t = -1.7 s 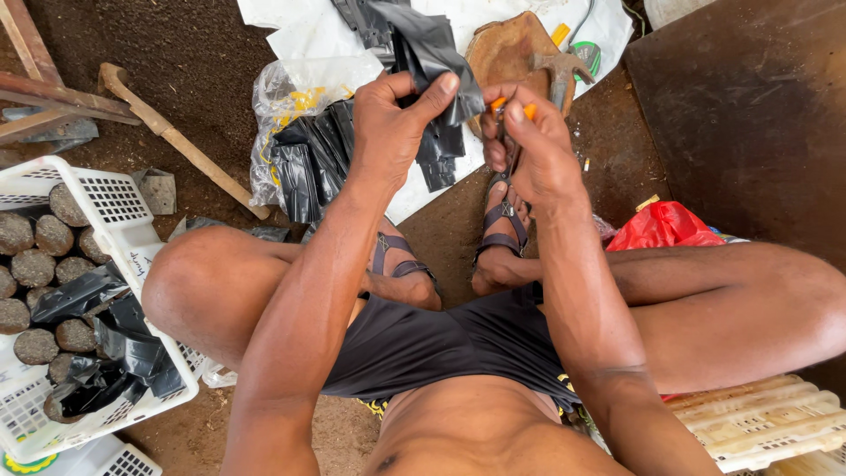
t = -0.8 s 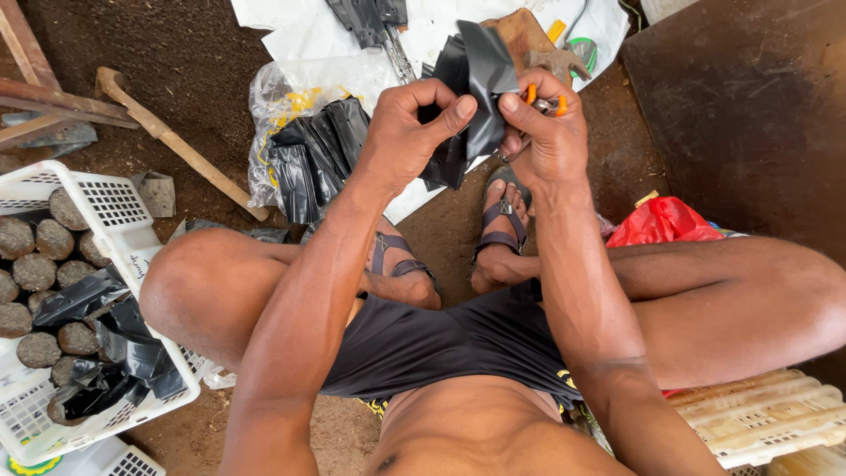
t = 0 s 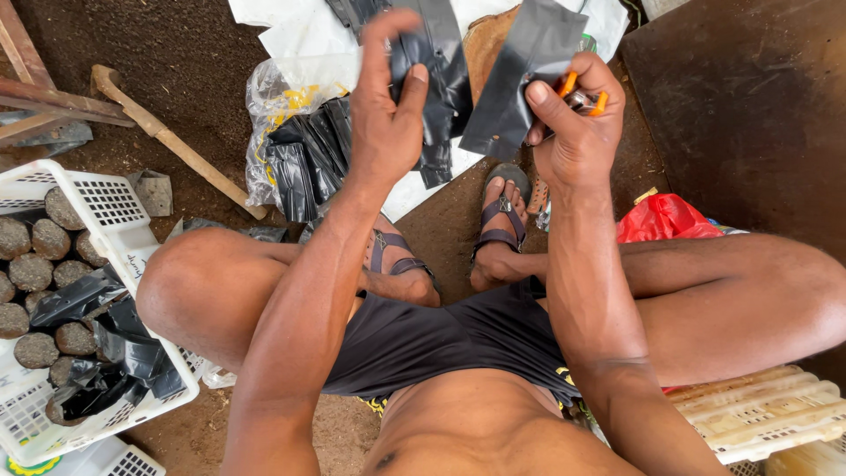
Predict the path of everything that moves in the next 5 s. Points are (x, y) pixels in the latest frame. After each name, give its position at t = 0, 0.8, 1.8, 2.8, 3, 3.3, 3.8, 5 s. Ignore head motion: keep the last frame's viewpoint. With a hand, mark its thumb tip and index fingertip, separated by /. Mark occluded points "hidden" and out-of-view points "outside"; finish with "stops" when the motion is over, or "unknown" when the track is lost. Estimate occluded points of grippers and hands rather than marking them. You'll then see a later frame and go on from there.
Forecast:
small metal stapler with orange tips: (580, 98) (523, 110) (507, 119) (533, 105) (524, 105) (478, 145) (489, 134) (519, 113)
bunch of black plastic seedling bags: (426, 73) (443, 81) (452, 72) (446, 83) (435, 85) (418, 77) (424, 75) (423, 84)
left hand: (420, 76)/(421, 44) (461, 98)/(448, 118) (475, 116)/(469, 111) (467, 106)/(455, 115) (445, 99)/(448, 80) (430, 91)/(428, 50) (433, 85)/(432, 44) (441, 101)/(443, 60)
right hand: (536, 87)/(552, 78) (537, 102)/(507, 67) (510, 123)/(504, 88) (501, 98)/(503, 98) (496, 105)/(501, 111) (461, 149)/(464, 152) (502, 138)/(481, 111) (490, 109)/(488, 108)

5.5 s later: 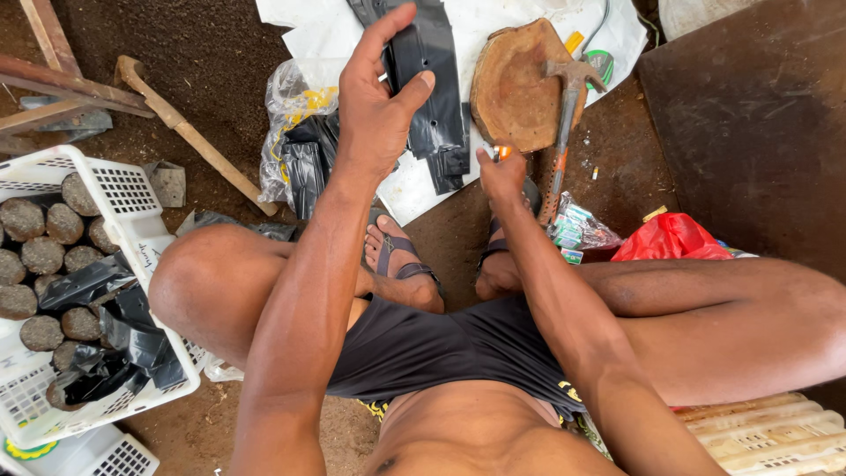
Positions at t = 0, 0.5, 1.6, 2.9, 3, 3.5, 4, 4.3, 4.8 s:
small metal stapler with orange tips: (500, 153) (525, 112) (555, 115) (570, 111) (565, 107) (574, 103) (579, 98) (581, 98) (559, 125)
bunch of black plastic seedling bags: (412, 73) (454, 79) (479, 77) (490, 106) (491, 115) (495, 113) (498, 108) (500, 110) (479, 93)
left hand: (431, 79)/(413, 12) (450, 84)/(448, 35) (458, 105)/(478, 80) (452, 116)/(480, 106) (481, 117)/(497, 122) (495, 114)/(497, 123) (502, 128)/(498, 129) (502, 129)/(500, 128) (493, 117)/(486, 119)
right hand: (478, 140)/(484, 144) (473, 109)/(492, 115) (502, 106)/(519, 91) (520, 113)/(526, 101) (514, 109)/(521, 99) (519, 101)/(536, 110) (538, 92)/(542, 95) (537, 85)/(543, 89) (497, 123)/(511, 109)

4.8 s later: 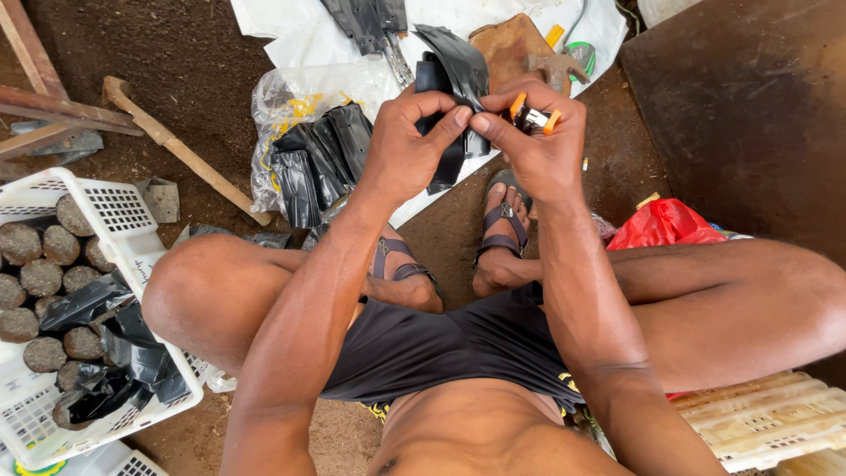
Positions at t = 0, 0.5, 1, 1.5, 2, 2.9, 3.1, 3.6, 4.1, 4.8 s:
small metal stapler with orange tips: (533, 116) (520, 118) (576, 95) (526, 124) (519, 121) (517, 118) (537, 105) (537, 108) (503, 136) (507, 128)
bunch of black plastic seedling bags: (452, 90) (453, 88) (448, 89) (449, 83) (454, 88) (454, 95) (457, 96) (445, 101) (445, 107) (446, 109)
left hand: (468, 113)/(462, 115) (466, 112)/(462, 116) (452, 103)/(444, 115) (462, 110)/(454, 116) (467, 113)/(461, 116) (462, 113)/(454, 121) (461, 110)/(451, 122) (453, 111)/(444, 117) (467, 117)/(462, 125) (463, 117)/(453, 126)
right hand: (472, 119)/(485, 104) (472, 125)/(486, 109) (529, 80)/(536, 77) (477, 125)/(485, 116) (465, 144)/(488, 118) (489, 117)/(499, 115) (497, 107)/(507, 109) (521, 99)/(521, 83) (457, 162)/(484, 129) (476, 132)/(486, 126)

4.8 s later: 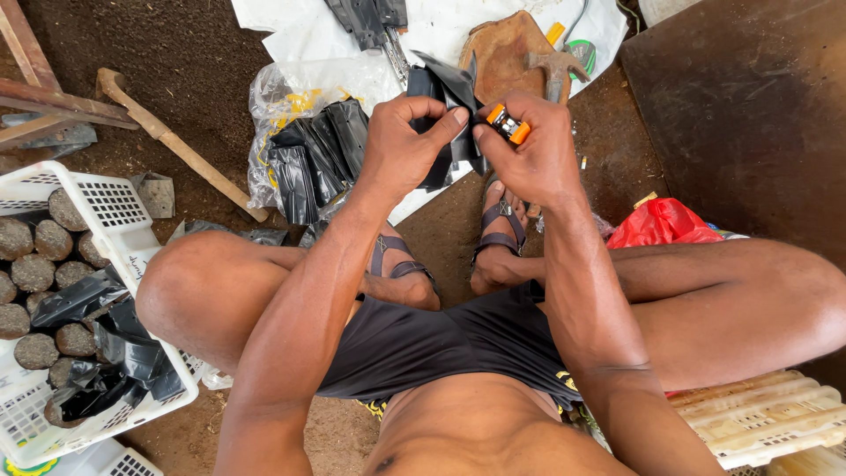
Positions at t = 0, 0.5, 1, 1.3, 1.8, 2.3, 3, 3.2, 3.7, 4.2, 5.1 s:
small metal stapler with orange tips: (508, 126) (540, 92) (479, 148) (564, 103) (522, 122) (505, 139) (511, 129) (525, 123) (544, 120) (496, 134) (491, 132)
bunch of black plastic seedling bags: (447, 106) (434, 117) (440, 124) (440, 96) (456, 84) (438, 101) (449, 113) (434, 103) (430, 92) (414, 78) (421, 81)
left hand: (463, 113)/(454, 122) (443, 123)/(436, 135) (442, 105)/(458, 124) (458, 111)/(461, 132) (468, 110)/(465, 114) (428, 92)/(464, 83) (464, 118)/(485, 101) (459, 113)/(477, 103) (464, 108)/(459, 89) (444, 98)/(438, 75) (453, 110)/(442, 89)
right hand: (477, 129)/(487, 123) (534, 86)/(537, 69) (481, 151)/(468, 126) (510, 95)/(507, 78) (485, 117)/(483, 93) (469, 154)/(469, 146) (471, 142)/(473, 125) (475, 124)/(487, 124) (493, 113)/(501, 124) (508, 139)/(489, 113) (502, 135)/(483, 113)

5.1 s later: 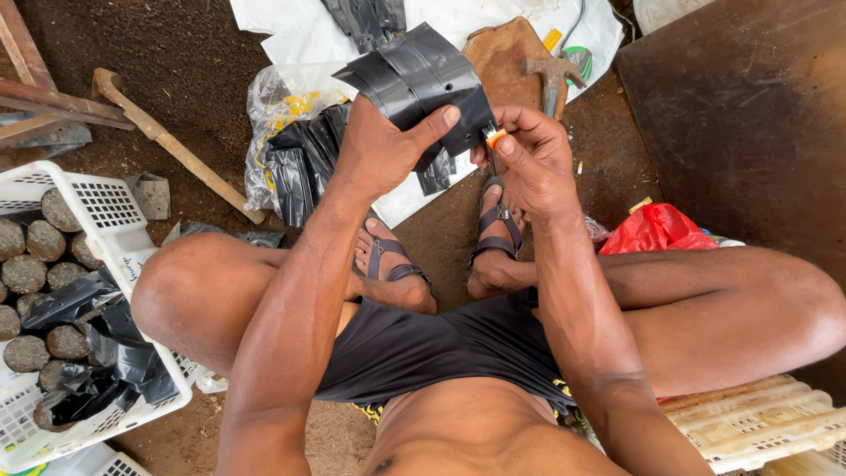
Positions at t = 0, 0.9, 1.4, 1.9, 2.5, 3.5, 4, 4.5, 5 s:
small metal stapler with orange tips: (492, 138) (491, 136) (520, 126) (487, 134) (467, 127) (472, 133) (471, 130) (471, 128) (514, 112)
bunch of black plastic seedling bags: (423, 86) (424, 88) (422, 93) (385, 90) (378, 72) (402, 75) (402, 77) (406, 79) (406, 105)
left hand: (455, 115)/(444, 95) (455, 117)/(445, 100) (457, 120)/(451, 99) (399, 81)/(409, 81) (413, 76)/(404, 88) (446, 94)/(431, 94) (446, 95)/(432, 94) (450, 101)/(432, 116) (410, 83)/(432, 98)
right hand: (504, 141)/(484, 119) (499, 138)/(486, 120) (482, 125)/(488, 123) (464, 131)/(468, 137) (491, 117)/(456, 108) (483, 137)/(462, 113) (482, 133)/(464, 113) (475, 127)/(463, 112) (480, 105)/(486, 109)

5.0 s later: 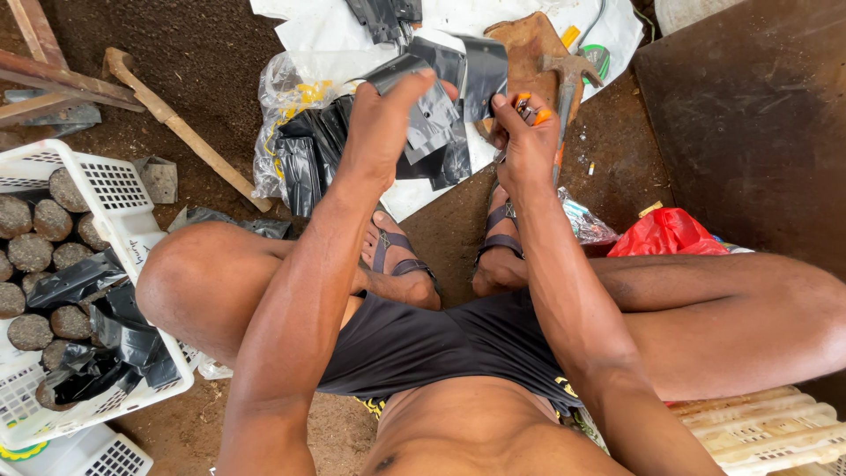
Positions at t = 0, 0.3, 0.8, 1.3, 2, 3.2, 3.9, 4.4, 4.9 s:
small metal stapler with orange tips: (530, 111) (495, 152) (490, 125) (490, 135) (493, 128) (488, 162) (531, 122) (530, 121) (493, 130)
bunch of black plastic seedling bags: (423, 99) (419, 90) (410, 67) (423, 68) (432, 72) (418, 89) (432, 84) (439, 78) (438, 70)
left hand: (428, 77)/(449, 92) (419, 72)/(421, 75) (442, 79)/(434, 82) (451, 92)/(440, 112) (463, 98)/(454, 99) (428, 74)/(461, 86) (454, 87)/(459, 98) (458, 103)/(447, 117) (454, 96)/(446, 91)
right hand: (496, 102)/(502, 107) (470, 151)/(476, 157) (492, 135)/(481, 103) (493, 139)/(484, 105) (494, 136)/(489, 106) (469, 154)/(475, 160) (489, 104)/(492, 113) (504, 114)/(492, 112) (502, 131)/(480, 113)

